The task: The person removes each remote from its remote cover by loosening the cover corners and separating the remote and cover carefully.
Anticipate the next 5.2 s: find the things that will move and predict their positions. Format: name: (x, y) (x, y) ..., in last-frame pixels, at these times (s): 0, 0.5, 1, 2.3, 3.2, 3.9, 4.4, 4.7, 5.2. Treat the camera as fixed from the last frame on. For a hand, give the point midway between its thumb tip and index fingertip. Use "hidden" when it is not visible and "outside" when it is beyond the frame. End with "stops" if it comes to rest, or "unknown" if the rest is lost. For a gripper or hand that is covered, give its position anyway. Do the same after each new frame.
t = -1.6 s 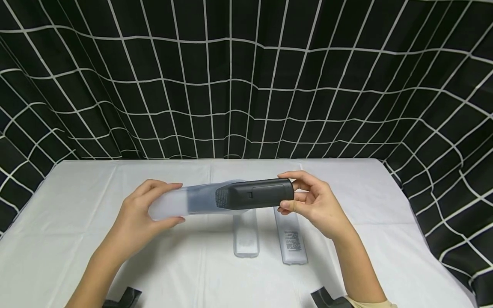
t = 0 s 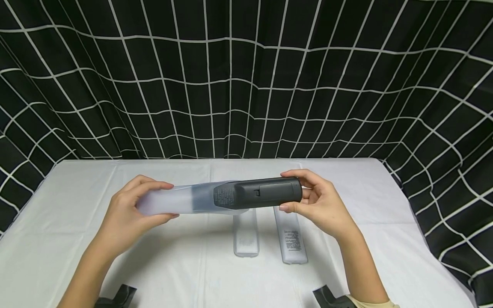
black remote control: (247, 194) (250, 194) (252, 194) (258, 192) (257, 194) (254, 208) (246, 217) (241, 218) (225, 221)
long translucent remote cover: (187, 198) (185, 199) (184, 199) (163, 202) (156, 195) (156, 199) (148, 203) (133, 203) (118, 205)
left hand: (191, 197) (190, 197) (191, 195) (170, 192) (163, 184) (162, 189) (156, 193) (142, 194) (125, 197)
right hand: (289, 189) (291, 188) (292, 188) (299, 185) (298, 184) (291, 176) (281, 179) (268, 178) (250, 178)

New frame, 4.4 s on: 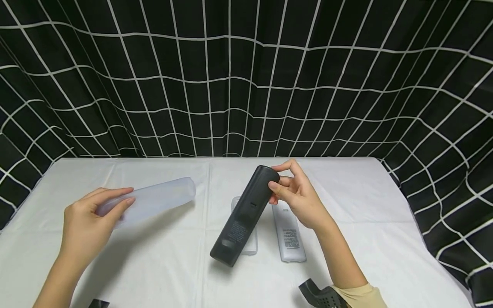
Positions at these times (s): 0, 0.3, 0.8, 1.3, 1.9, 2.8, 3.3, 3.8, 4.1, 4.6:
black remote control: (245, 216) (239, 218) (224, 223) (215, 226) (207, 227) (204, 228) (204, 228) (204, 229) stops
long translucent remote cover: (146, 202) (130, 203) (112, 211) (99, 227) (78, 235) (78, 249) stops
left hand: (154, 192) (140, 192) (124, 195) (108, 200) (84, 206) (82, 237) (83, 246) stops
right hand: (279, 178) (267, 177) (249, 177) (238, 180) (227, 180) (223, 183) (222, 185) (222, 187) (223, 188) (227, 185)

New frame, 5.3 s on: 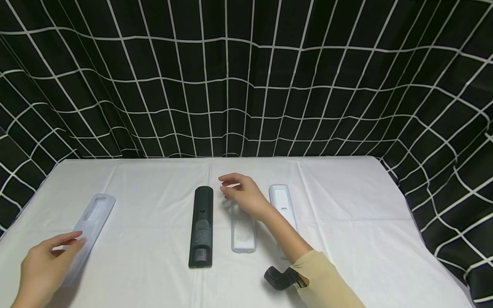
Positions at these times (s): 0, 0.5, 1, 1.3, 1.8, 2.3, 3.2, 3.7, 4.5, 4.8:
left hand: (106, 228) (130, 218) (160, 204) (177, 198) (208, 193) (229, 191) (243, 188) (245, 191) stops
right hand: (234, 181) (244, 181) (253, 181) (260, 182) (263, 184) (263, 186) (262, 187) (260, 189) stops

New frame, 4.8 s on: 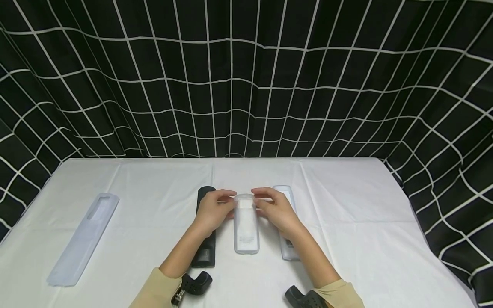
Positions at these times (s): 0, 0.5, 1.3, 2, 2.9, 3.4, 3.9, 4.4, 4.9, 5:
small white remote control: (246, 224) (246, 224) (247, 223) (247, 215) (248, 208) stops
short translucent remote cover: (246, 225) (246, 224) (247, 224) (247, 216) (248, 209) (248, 211) stops
left hand: (247, 194) (247, 192) (249, 189) (251, 185) (253, 183) (253, 187) stops

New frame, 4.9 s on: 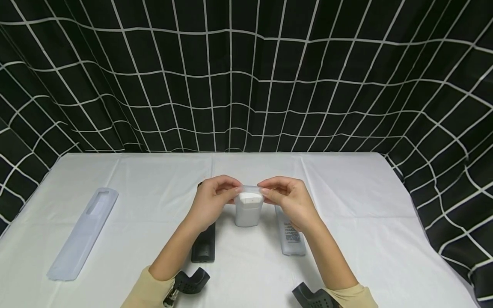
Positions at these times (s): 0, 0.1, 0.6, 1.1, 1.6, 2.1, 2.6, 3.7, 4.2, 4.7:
small white remote control: (249, 207) (248, 207) (249, 206) (249, 206) (249, 206) (249, 206) (248, 205) (249, 200) (251, 203) (255, 192)
short translucent remote cover: (249, 209) (248, 208) (249, 208) (249, 208) (249, 207) (248, 210) (248, 209) (250, 202) (251, 205) (255, 194)
left hand: (253, 185) (253, 185) (252, 184) (252, 184) (255, 184) (260, 195) (260, 191) (252, 178) (254, 179) (259, 185)
right hand: (270, 186) (270, 186) (270, 185) (270, 184) (269, 183) (270, 183) (268, 183) (264, 181) (265, 181) (279, 177)

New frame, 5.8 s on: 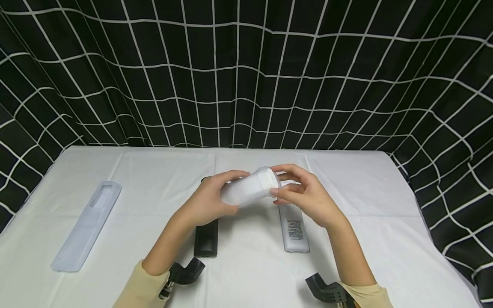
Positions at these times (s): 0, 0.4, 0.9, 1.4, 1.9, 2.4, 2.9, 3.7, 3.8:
small white remote control: (250, 188) (249, 193) (255, 183) (254, 179) (252, 178) (252, 178) (252, 180) (257, 179) (257, 179)
short translucent remote cover: (249, 189) (248, 193) (253, 183) (253, 179) stops
left hand: (254, 189) (249, 191) (247, 180) (240, 173) (237, 173) (234, 174) stops
right hand: (280, 179) (277, 188) (286, 181) (286, 176) (285, 178) (285, 179) (285, 180) (289, 179) (290, 179)

